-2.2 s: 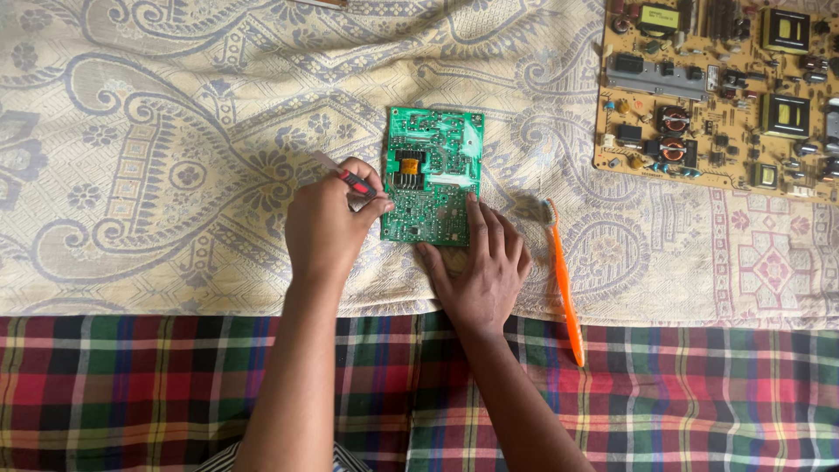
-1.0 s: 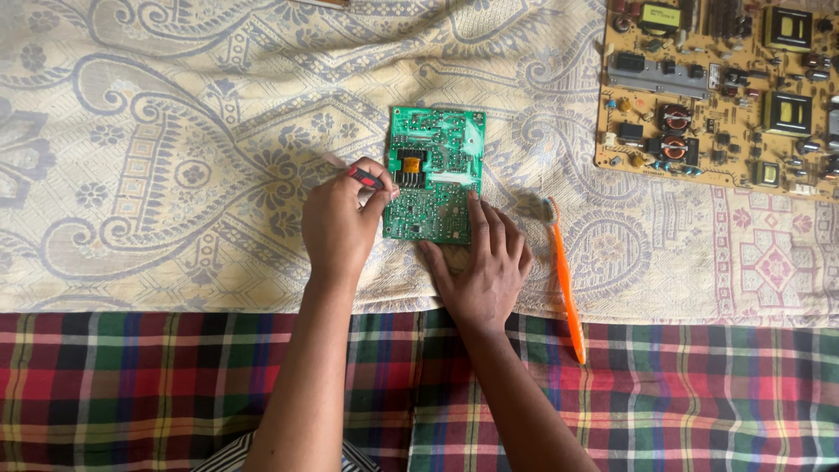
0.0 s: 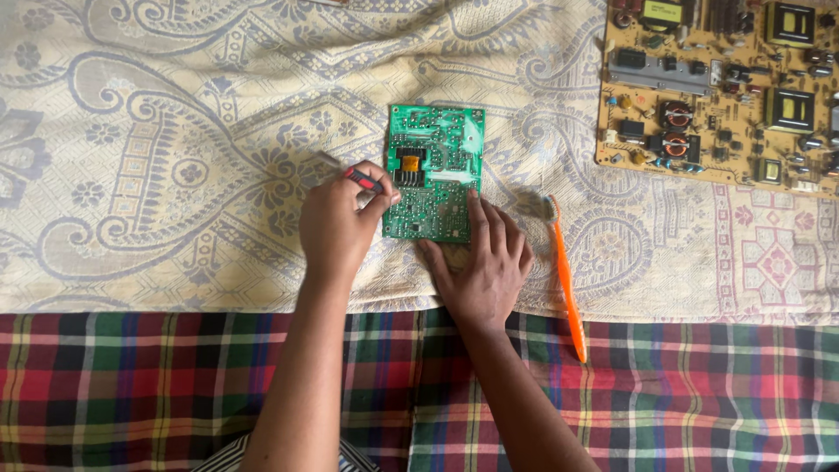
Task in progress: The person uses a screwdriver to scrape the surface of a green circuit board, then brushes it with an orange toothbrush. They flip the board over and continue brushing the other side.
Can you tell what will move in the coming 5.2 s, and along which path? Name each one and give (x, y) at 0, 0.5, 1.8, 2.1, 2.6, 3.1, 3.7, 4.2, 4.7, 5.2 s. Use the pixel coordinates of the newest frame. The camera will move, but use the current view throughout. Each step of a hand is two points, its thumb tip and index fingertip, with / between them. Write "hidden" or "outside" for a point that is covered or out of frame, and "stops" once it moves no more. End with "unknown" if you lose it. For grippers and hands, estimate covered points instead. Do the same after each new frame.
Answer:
red and black screwdriver: (359, 177) (367, 178) (369, 174) (363, 184) (370, 177) (375, 189) (376, 181) (490, 160) (528, 193) (524, 188)
left hand: (399, 192)/(389, 193) (393, 187)/(390, 189) (394, 187)/(389, 187) (395, 199)/(391, 203) (392, 194)/(394, 200) (403, 205)/(400, 209) (403, 222)/(394, 206) (400, 201)/(380, 178) (423, 240)/(376, 147) (430, 237)/(370, 145)
right hand: (421, 242)/(477, 194) (421, 244)/(477, 196) (423, 244)/(481, 197) (429, 250)/(483, 201) (428, 249)/(483, 202) (433, 251)/(485, 201) (398, 246)/(420, 189) (466, 178)/(465, 161) (484, 175)/(488, 164) (477, 174)/(491, 172)

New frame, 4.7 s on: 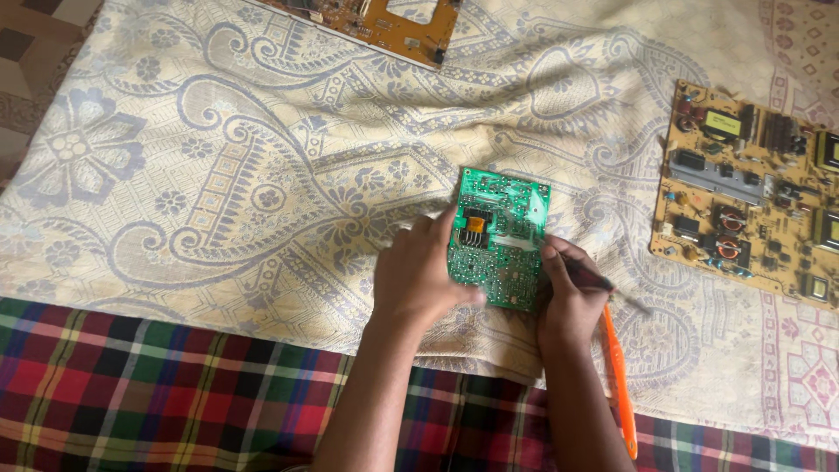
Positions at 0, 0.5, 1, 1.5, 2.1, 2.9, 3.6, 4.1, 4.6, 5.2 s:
green circuit board: (498, 239) (501, 235) (503, 233) (531, 214) (553, 193) (568, 72) (560, 75) (550, 81) stops
red and black screwdriver: (590, 277) (587, 271) (589, 259) (602, 215) (633, 165) (656, 47) (652, 67) (633, 55) (618, 51) (615, 48)
left hand: (480, 304)/(450, 207) (486, 303)/(448, 204) (485, 296)/(450, 204) (548, 287)/(496, 208) (540, 189)/(521, 183) (571, 66)/(528, 14) (557, 90)/(528, 17) (568, 133)/(520, 34) (565, 129)/(521, 39) (563, 130)/(519, 44)
right hand: (548, 252)/(552, 243) (540, 250)/(554, 250) (544, 236)/(555, 237) (568, 189)/(578, 188) (592, 149)/(604, 144) (602, 32)/(618, 27) (617, 56)/(629, 51) (587, 60)/(596, 56) (570, 55)/(580, 50) (568, 54)/(578, 51)

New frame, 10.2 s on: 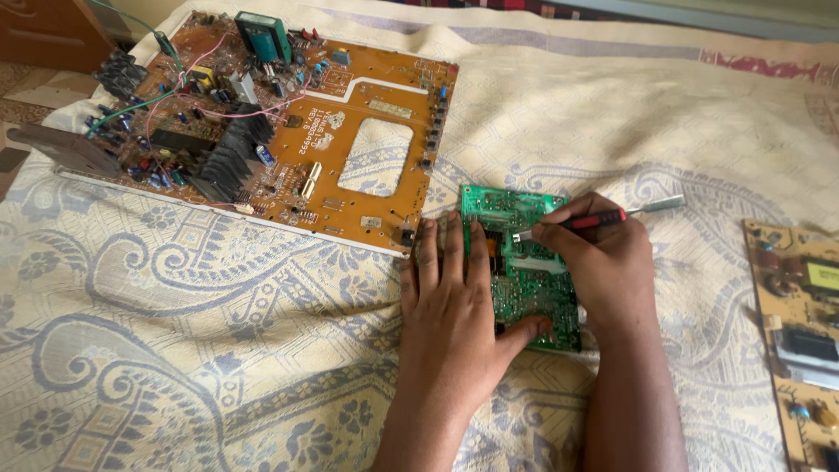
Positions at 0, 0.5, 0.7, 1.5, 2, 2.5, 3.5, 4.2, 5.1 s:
green circuit board: (522, 265) (522, 263) (522, 264) (519, 264) (518, 263) (519, 264) (521, 263) (520, 264) (547, 237)
red and black screwdriver: (599, 219) (596, 224) (596, 225) (590, 222) (594, 222) (583, 217) (585, 214) (594, 215) (685, 207)
left hand: (543, 323)/(472, 224) (544, 329)/(503, 235) (549, 325)/(504, 235) (546, 326)/(502, 233) (545, 327)/(500, 235) (551, 326)/(498, 237) (550, 325)/(500, 235) (531, 295)/(470, 219) (516, 273)/(487, 199)
right hand: (543, 232)/(552, 225) (541, 235)/(550, 230) (538, 237)/(547, 232) (537, 235)/(548, 233) (538, 232)/(548, 231) (539, 220)/(546, 213) (538, 232)/(549, 227) (543, 242)/(554, 235) (652, 181)/(664, 176)

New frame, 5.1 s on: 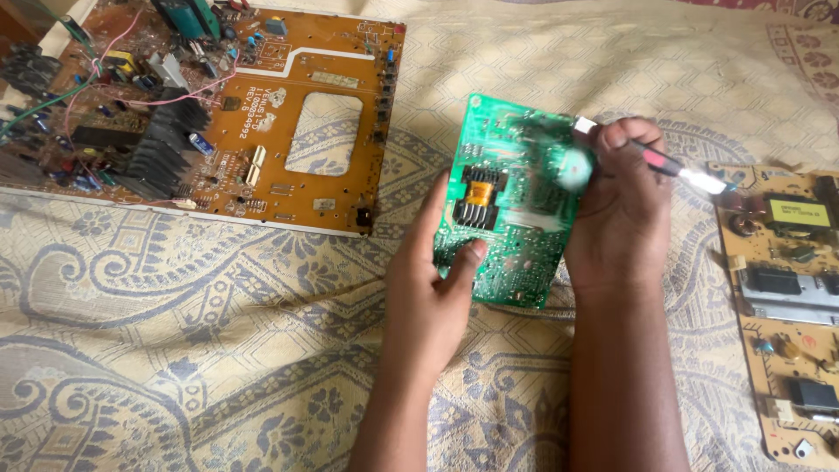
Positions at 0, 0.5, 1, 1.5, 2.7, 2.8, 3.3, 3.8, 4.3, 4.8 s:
green circuit board: (513, 201) (483, 179) (466, 194) (479, 187) (461, 189) (461, 190) (459, 192) (461, 192) (479, 192) (477, 194)
red and black screwdriver: (652, 157) (646, 159) (611, 158) (605, 161) (577, 151) (573, 156) (562, 153) (561, 152) (563, 159) (551, 161)
left hand: (483, 241)/(446, 165) (455, 223)/(410, 161) (454, 227)/(399, 167) (459, 225)/(415, 166) (504, 270)/(406, 179) (498, 275)/(410, 186) (486, 255)/(413, 185) (486, 257)/(416, 185) (492, 255)/(426, 182) (498, 266)/(425, 185)
right hand: (616, 132)/(629, 125) (575, 141)/(607, 135) (564, 154)/(572, 143) (539, 147)/(552, 144) (520, 170)/(522, 159) (517, 181)/(524, 173) (514, 176)/(526, 171) (510, 182)/(520, 175) (515, 184)/(524, 173) (512, 182)/(516, 176)

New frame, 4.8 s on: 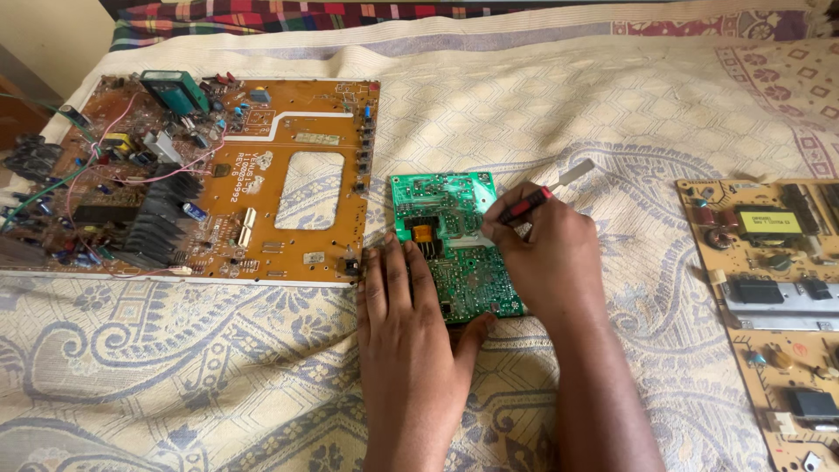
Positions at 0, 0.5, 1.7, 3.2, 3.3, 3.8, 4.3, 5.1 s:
green circuit board: (458, 244) (457, 243) (451, 237) (477, 241) (497, 230) (515, 249) (550, 250) (568, 283)
red and black screwdriver: (527, 205) (534, 206) (509, 204) (603, 233) (651, 228) (618, 258) (702, 246) (714, 263)
left hand: (486, 315)/(404, 240) (482, 308)/(406, 238) (473, 306)/(405, 239) (498, 325)/(430, 239) (522, 315)/(445, 228) (529, 333)/(466, 245) (519, 292)/(479, 244) (562, 357)/(481, 271)
right hand: (491, 228)/(494, 221) (489, 239)/(502, 227) (469, 243)/(479, 236) (550, 231)/(558, 226) (590, 223)/(602, 220) (552, 257)/(565, 252) (638, 242)/(650, 232) (671, 240)/(650, 235)

